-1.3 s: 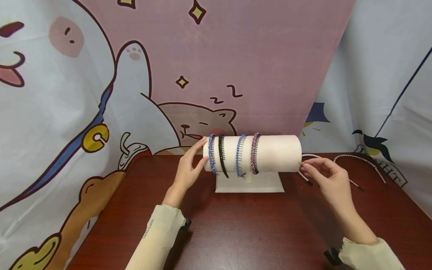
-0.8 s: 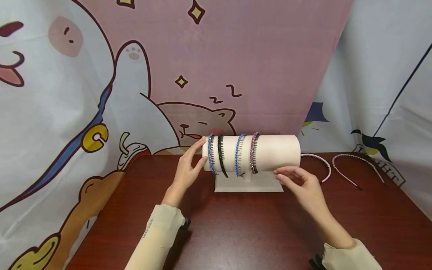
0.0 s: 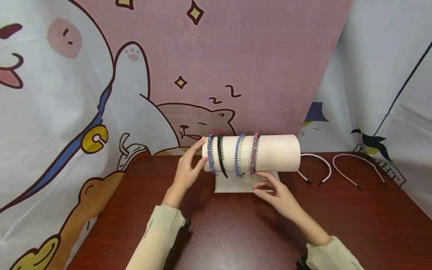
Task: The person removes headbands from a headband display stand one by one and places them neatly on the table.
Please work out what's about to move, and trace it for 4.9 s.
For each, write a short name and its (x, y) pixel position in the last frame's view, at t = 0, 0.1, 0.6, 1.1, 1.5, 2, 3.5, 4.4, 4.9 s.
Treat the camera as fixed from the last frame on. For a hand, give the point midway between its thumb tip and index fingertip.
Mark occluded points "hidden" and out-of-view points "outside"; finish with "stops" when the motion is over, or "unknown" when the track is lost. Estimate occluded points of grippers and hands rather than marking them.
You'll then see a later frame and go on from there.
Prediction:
pink and black beaded headband: (254, 149) (255, 149) (248, 149) (246, 149) (243, 149) (246, 149) (269, 146) (294, 145) (306, 140)
right hand: (259, 183) (258, 183) (260, 176) (254, 177) (250, 179) (254, 178) (275, 170) (297, 168) (309, 165)

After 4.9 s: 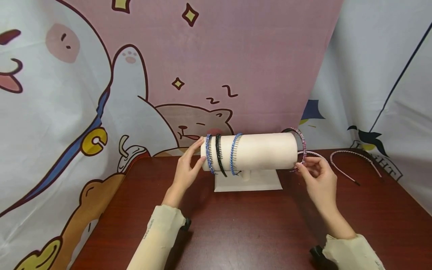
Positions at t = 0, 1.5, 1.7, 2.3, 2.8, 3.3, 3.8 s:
pink and black beaded headband: (302, 137) (325, 132) (332, 133) (344, 141) (354, 146) (363, 150) (373, 156)
right hand: (306, 162) (354, 159) (361, 160) (375, 166) (388, 168) (399, 174) (408, 179)

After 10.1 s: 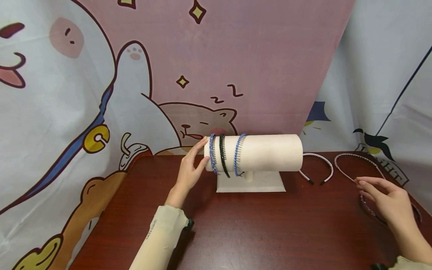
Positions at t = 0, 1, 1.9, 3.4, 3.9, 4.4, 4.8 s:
light blue toothed headband: (237, 149) (237, 149) (237, 149) (236, 150) (249, 150) (275, 145) (282, 143)
right hand: (362, 181) (321, 175) (292, 178) (243, 184) (258, 182) (279, 171) (292, 168)

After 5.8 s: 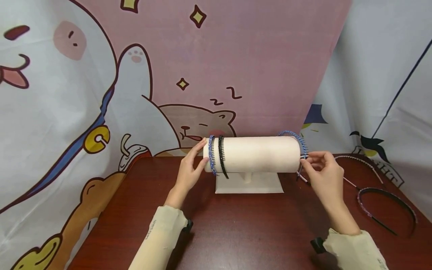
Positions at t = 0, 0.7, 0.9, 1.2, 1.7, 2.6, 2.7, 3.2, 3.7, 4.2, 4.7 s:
light blue toothed headband: (298, 137) (311, 129) (317, 130) (323, 132) (328, 142) (328, 155) (328, 156) (327, 165) (328, 172) (328, 178) (328, 182)
right hand: (312, 158) (331, 154) (338, 155) (344, 159) (354, 167) (359, 182) (359, 183) (359, 191) (363, 197) (364, 201) (366, 206)

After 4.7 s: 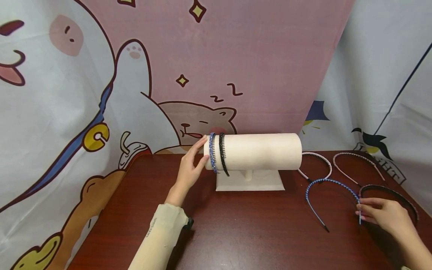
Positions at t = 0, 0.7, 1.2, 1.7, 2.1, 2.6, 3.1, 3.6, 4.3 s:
right hand: (368, 203) (369, 206) (371, 205) (372, 199) (370, 191) (363, 184) (346, 177) (331, 169) (316, 158)

